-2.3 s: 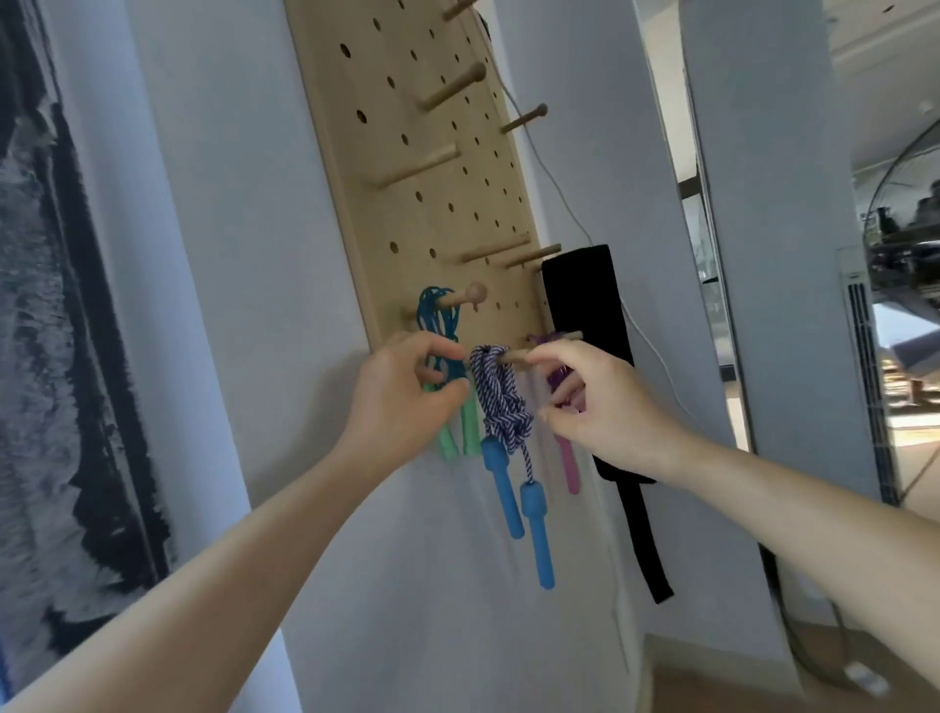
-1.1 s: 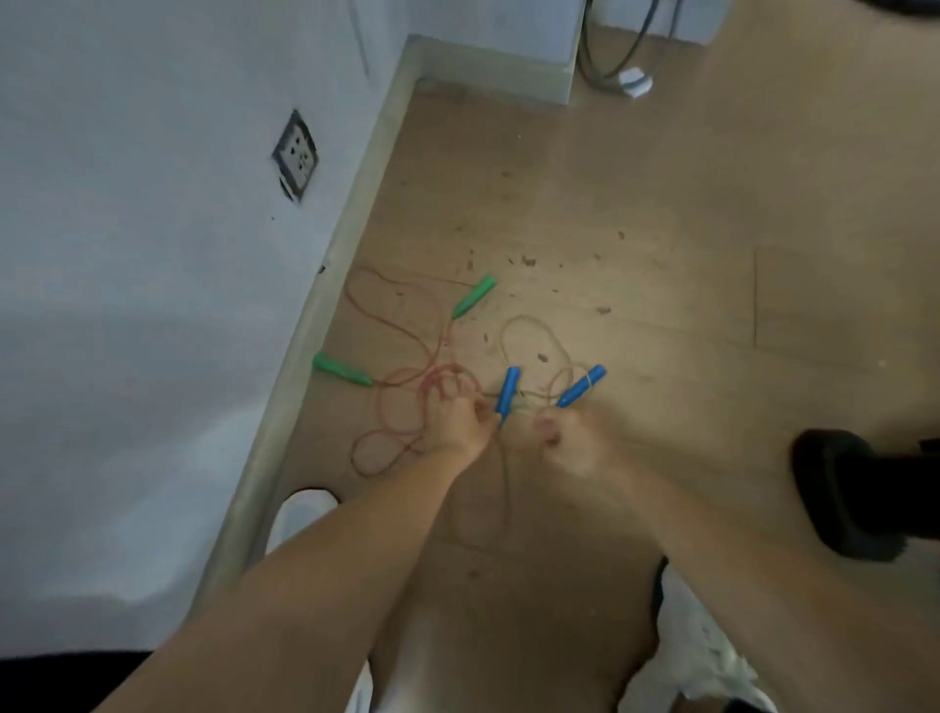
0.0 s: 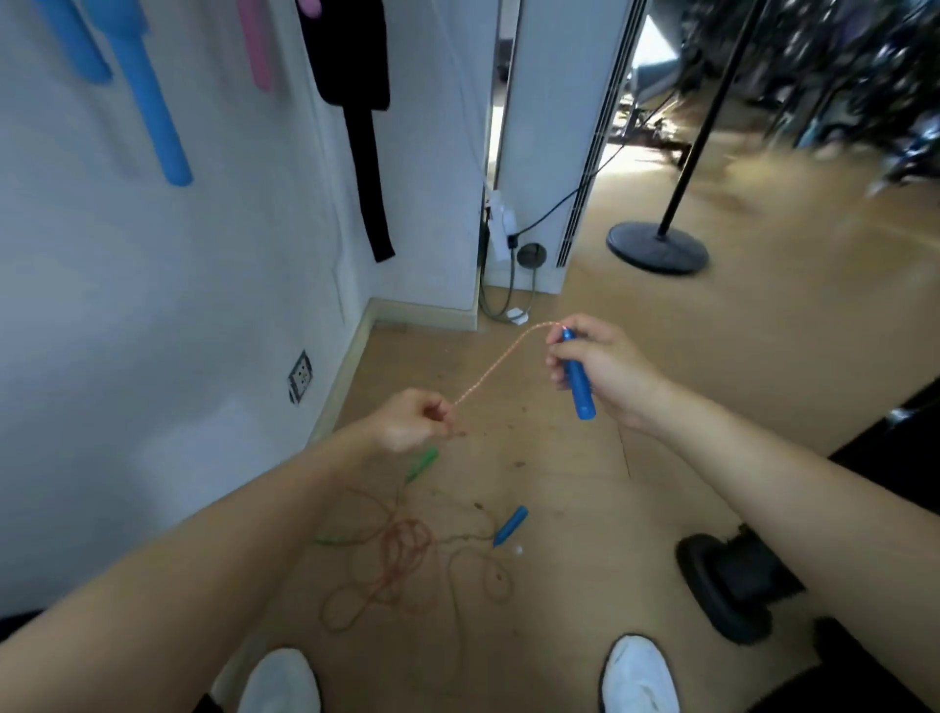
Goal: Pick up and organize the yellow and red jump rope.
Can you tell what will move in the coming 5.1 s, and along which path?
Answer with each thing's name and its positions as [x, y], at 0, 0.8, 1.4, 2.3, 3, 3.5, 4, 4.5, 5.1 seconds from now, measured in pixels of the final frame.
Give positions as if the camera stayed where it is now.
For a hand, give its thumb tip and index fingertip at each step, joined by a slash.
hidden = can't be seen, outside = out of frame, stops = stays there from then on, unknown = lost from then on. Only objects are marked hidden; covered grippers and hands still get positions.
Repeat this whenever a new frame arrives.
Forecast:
yellow and red jump rope with blue handles: [540, 335] [467, 347] [534, 308] [517, 391] [481, 400] [533, 307] [572, 297] [532, 370] [490, 394]
left hand: [450, 434]/[451, 431] [428, 354]/[429, 363] [339, 364]/[345, 375] [471, 381]/[465, 388] [432, 345]/[424, 354] [392, 374]/[377, 391] [354, 373]/[348, 380] [474, 402]/[469, 406] [422, 330]/[416, 343]
right hand: [557, 354]/[551, 347] [491, 354]/[482, 373] [611, 276]/[603, 290] [522, 350]/[505, 352] [484, 373]/[466, 385] [571, 290]/[551, 295] [611, 282]/[593, 278] [529, 334]/[513, 340] [489, 373]/[469, 385]

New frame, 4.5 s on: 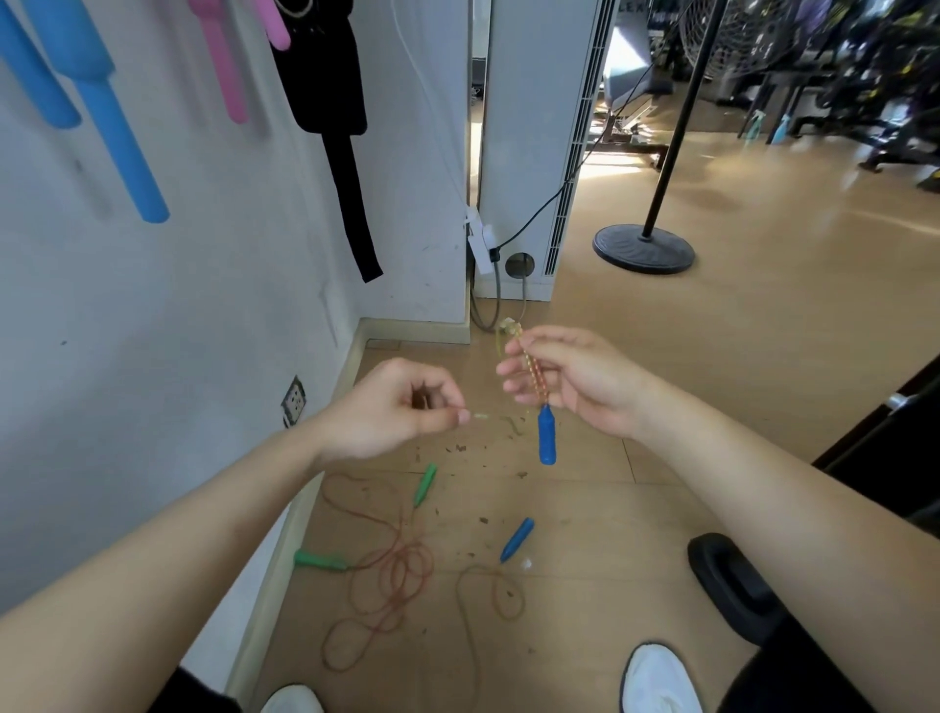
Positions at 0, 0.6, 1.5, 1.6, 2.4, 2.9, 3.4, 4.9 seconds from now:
yellow and red jump rope with blue handles: [526, 382] [484, 410] [549, 334] [565, 328] [536, 387] [471, 432] [459, 444] [480, 411]
left hand: [469, 419]/[464, 424] [411, 350]/[406, 364] [381, 430]/[373, 436] [365, 432]/[361, 433] [451, 432]/[444, 444] [443, 386]/[443, 401] [411, 376]/[405, 381] [436, 379]/[436, 396]
right hand: [520, 346]/[505, 353] [482, 389]/[463, 403] [570, 307]/[552, 305] [592, 294]/[574, 291] [531, 348]/[515, 349] [471, 399]/[449, 407] [464, 415]/[444, 423] [483, 383]/[469, 383]

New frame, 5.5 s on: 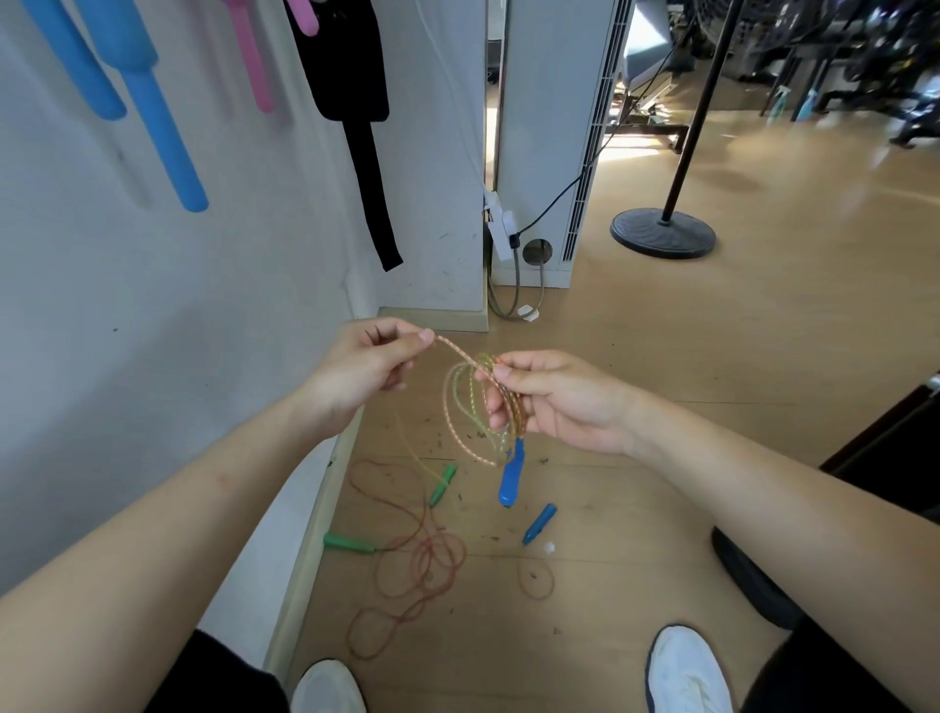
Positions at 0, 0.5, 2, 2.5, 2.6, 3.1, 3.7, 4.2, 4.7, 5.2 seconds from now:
yellow and red jump rope with blue handles: [482, 409] [498, 376] [474, 417] [480, 439] [485, 444] [503, 440] [594, 298] [579, 329] [499, 394] [501, 404]
left hand: [430, 334]/[431, 348] [430, 383]/[422, 406] [471, 379]/[469, 390] [477, 392]/[463, 375] [476, 400]/[481, 392] [479, 405]/[480, 399] [364, 378]/[369, 382] [432, 383]/[421, 385] [481, 371]/[471, 376] [451, 348]/[446, 354]
right hand: [491, 377]/[473, 383] [512, 349]/[499, 349] [488, 378]/[470, 383] [482, 403]/[465, 413] [485, 403]/[474, 416] [501, 410]/[497, 429] [636, 271]/[627, 271] [602, 293]/[586, 297] [505, 359]/[493, 369] [500, 362]/[491, 378]

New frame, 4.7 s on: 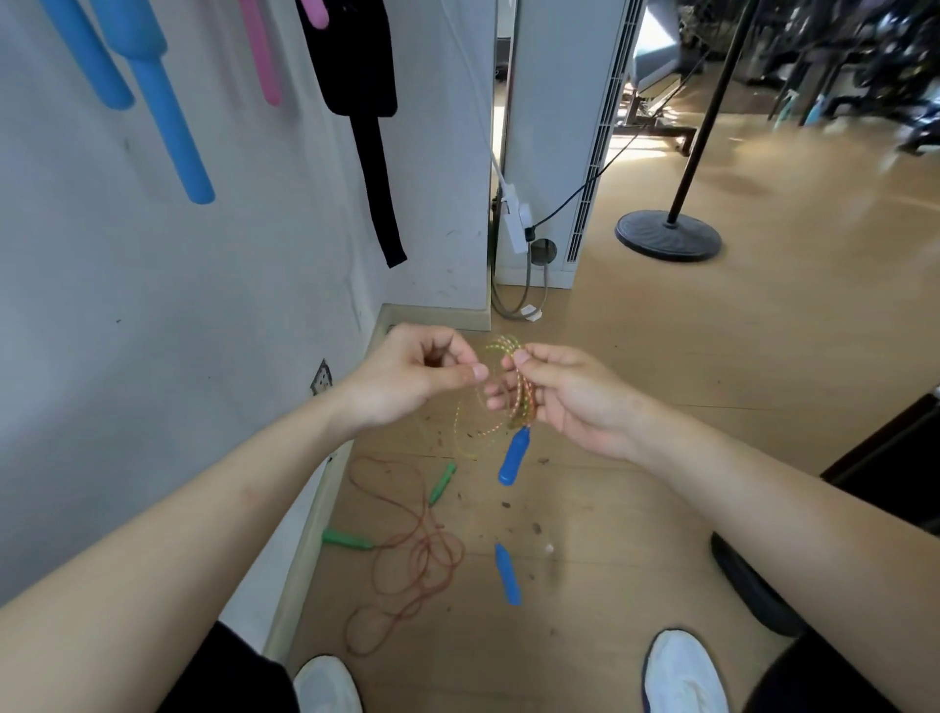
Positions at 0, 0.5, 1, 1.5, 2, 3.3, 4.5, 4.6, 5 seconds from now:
yellow and red jump rope with blue handles: [502, 394] [504, 404] [511, 394] [593, 304] [594, 337] [496, 421] [504, 454] [503, 476] [505, 503]
left hand: [485, 370]/[475, 376] [456, 347]/[450, 353] [486, 375]/[487, 375] [422, 369]/[422, 367] [491, 416]/[485, 417] [496, 396]/[487, 402] [497, 428]/[496, 413] [508, 431]/[518, 426] [527, 533]/[551, 507]
right hand: [510, 359]/[497, 369] [504, 362]/[495, 378] [519, 349]/[511, 362] [632, 281]/[632, 281] [618, 288]/[604, 297] [503, 427]/[495, 401] [534, 434]/[518, 411] [530, 452]/[512, 429] [523, 471]/[505, 450]

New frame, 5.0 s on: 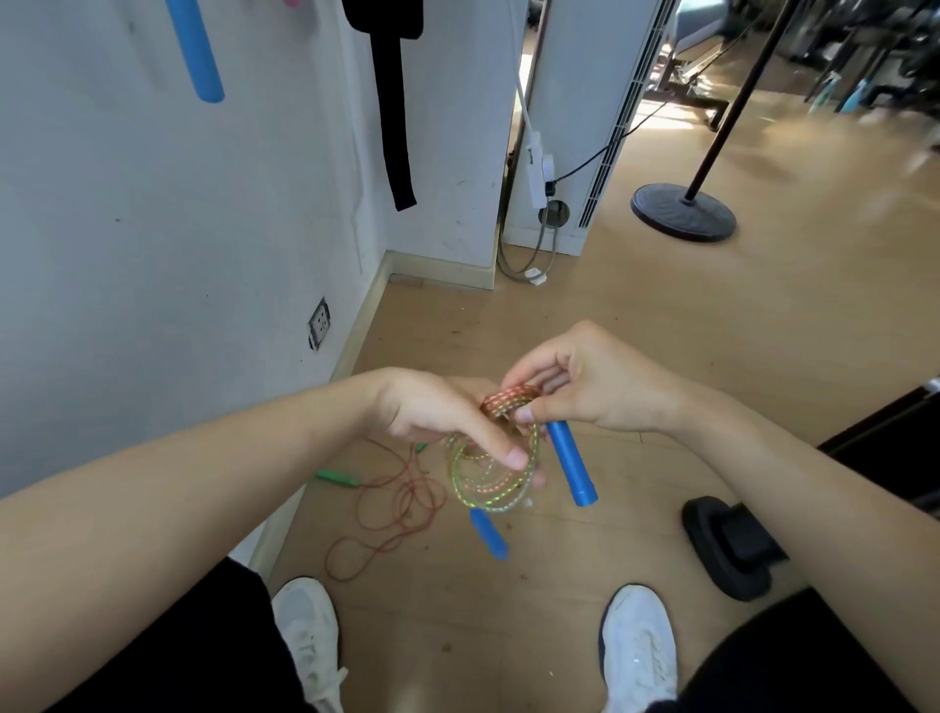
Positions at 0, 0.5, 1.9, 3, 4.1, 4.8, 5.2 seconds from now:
yellow and red jump rope with blue handles: [498, 444] [503, 395] [493, 389] [545, 316] [514, 432] [538, 333] [529, 316]
left hand: [517, 473]/[541, 454] [501, 415]/[501, 405] [506, 411]/[480, 414] [485, 333]/[491, 349] [525, 363]/[513, 370] [521, 388]/[530, 385] [539, 328]/[532, 359]
right hand: [519, 415]/[503, 393] [536, 398]/[526, 376] [505, 386]/[514, 428] [553, 318]/[536, 347] [519, 445]/[542, 466] [550, 322]/[545, 340] [549, 330]/[540, 328]

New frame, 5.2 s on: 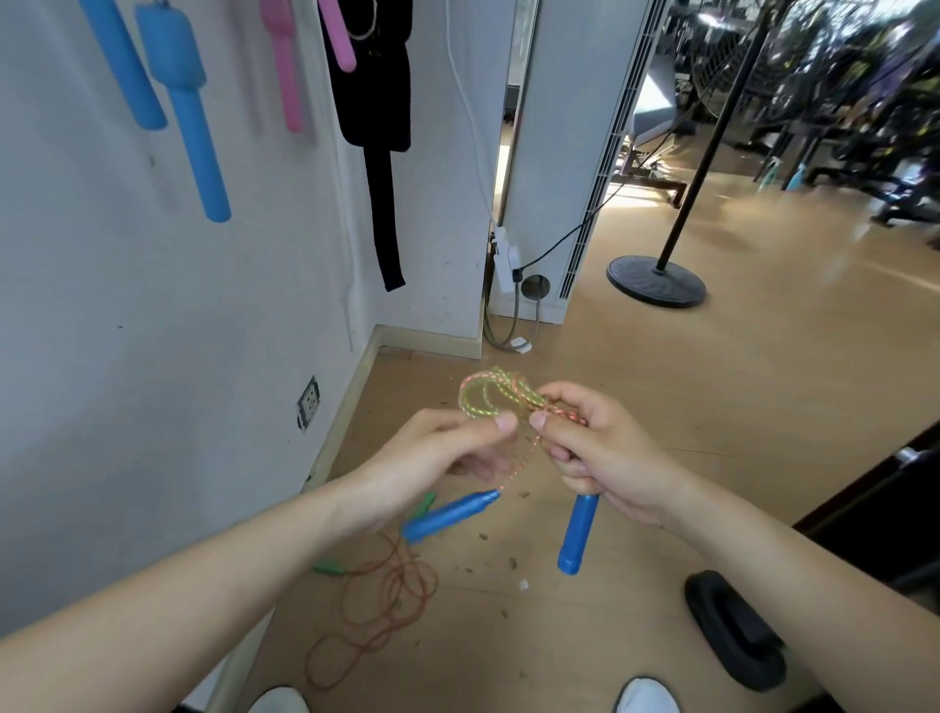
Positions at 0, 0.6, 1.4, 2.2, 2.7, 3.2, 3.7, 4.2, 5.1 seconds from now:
yellow and red jump rope with blue handles: [513, 407] [505, 420] [509, 424] [522, 426] [547, 392] [514, 525] [510, 466] [521, 389] [486, 418]
left hand: [521, 423]/[517, 449] [487, 408]/[483, 398] [511, 395]/[514, 417] [511, 489]/[539, 460] [492, 470]/[508, 484] [483, 451]/[474, 419] [480, 426]/[469, 419] [473, 396]/[468, 371] [477, 401]/[482, 395]
right hand: [533, 419]/[524, 416] [519, 422]/[526, 452] [521, 438]/[513, 433] [535, 422]/[542, 432] [572, 397]/[574, 402] [530, 516]/[536, 520] [518, 468]/[530, 473] [537, 396]/[537, 398] [496, 420]/[494, 428]

